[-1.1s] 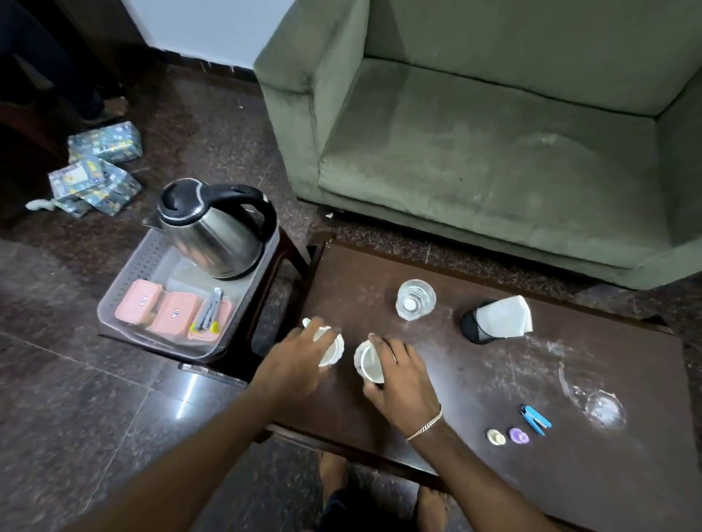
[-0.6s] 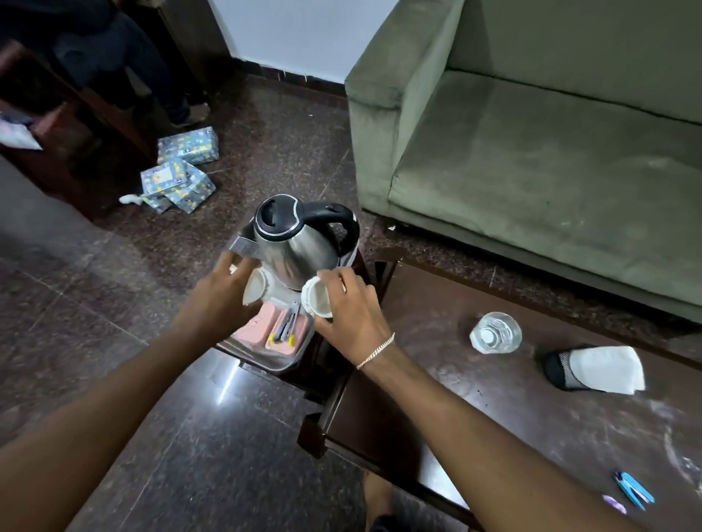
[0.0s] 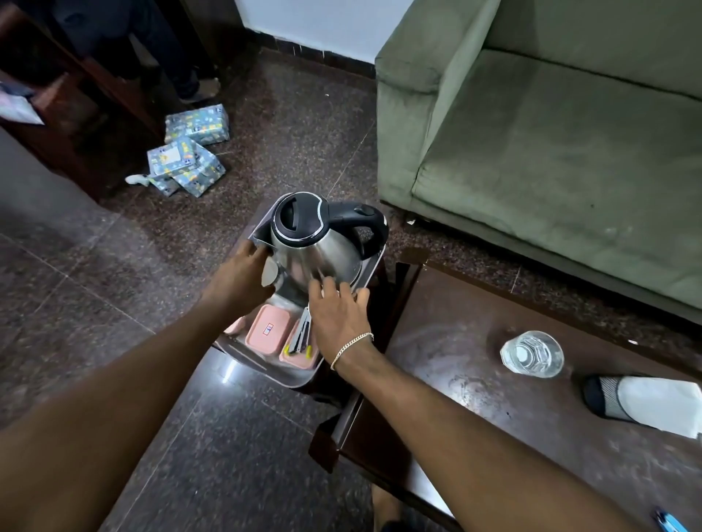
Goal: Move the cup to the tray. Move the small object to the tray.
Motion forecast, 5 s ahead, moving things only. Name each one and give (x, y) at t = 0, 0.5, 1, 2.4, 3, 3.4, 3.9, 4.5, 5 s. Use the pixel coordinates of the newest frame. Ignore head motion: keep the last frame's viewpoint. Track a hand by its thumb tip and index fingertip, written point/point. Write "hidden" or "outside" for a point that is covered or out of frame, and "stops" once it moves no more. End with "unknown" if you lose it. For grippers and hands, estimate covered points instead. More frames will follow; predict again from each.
small blue stapler: (670, 522) (670, 522) (670, 522) hidden (661, 521) (656, 505) (510, 403) (309, 348) (270, 310)
small cream round object: outside outside outside outside outside (617, 520) (482, 410) (247, 338) (252, 327)
left hand: (273, 293)/(270, 254) (278, 298)/(279, 258) (278, 309)/(270, 258) (610, 523)/(601, 471) outside (619, 523)/(613, 505) (485, 416)/(480, 410) (242, 350)/(245, 335) (252, 332)/(254, 321)
right hand: (331, 321)/(318, 295) (335, 310)/(321, 292) (324, 321)/(322, 295) outside outside/(681, 525) outside/(677, 511) (522, 432)/(529, 406) (301, 359)/(314, 342) (266, 319)/(276, 309)

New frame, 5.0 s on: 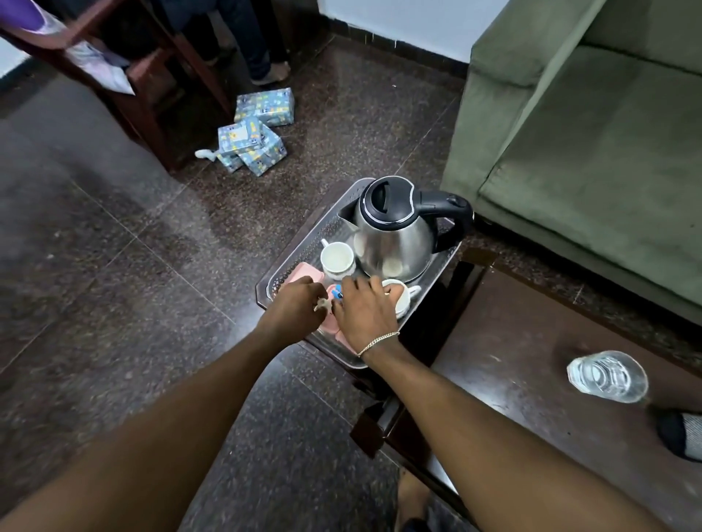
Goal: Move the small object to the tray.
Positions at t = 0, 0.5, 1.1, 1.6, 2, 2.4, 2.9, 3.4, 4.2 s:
small purple round object: outside outside outside outside outside outside (471, 372) (328, 278) (295, 282)
left hand: (321, 309)/(323, 299) (317, 316)/(319, 304) (447, 387)/(445, 354) outside outside outside/(666, 530) (437, 386)/(434, 341) (326, 327)/(321, 292) (291, 308)/(290, 294)
right hand: (338, 298)/(347, 290) (343, 311)/(352, 307) (600, 472)/(598, 481) outside outside outside (482, 384)/(478, 373) (330, 279)/(328, 271) (297, 284)/(299, 272)

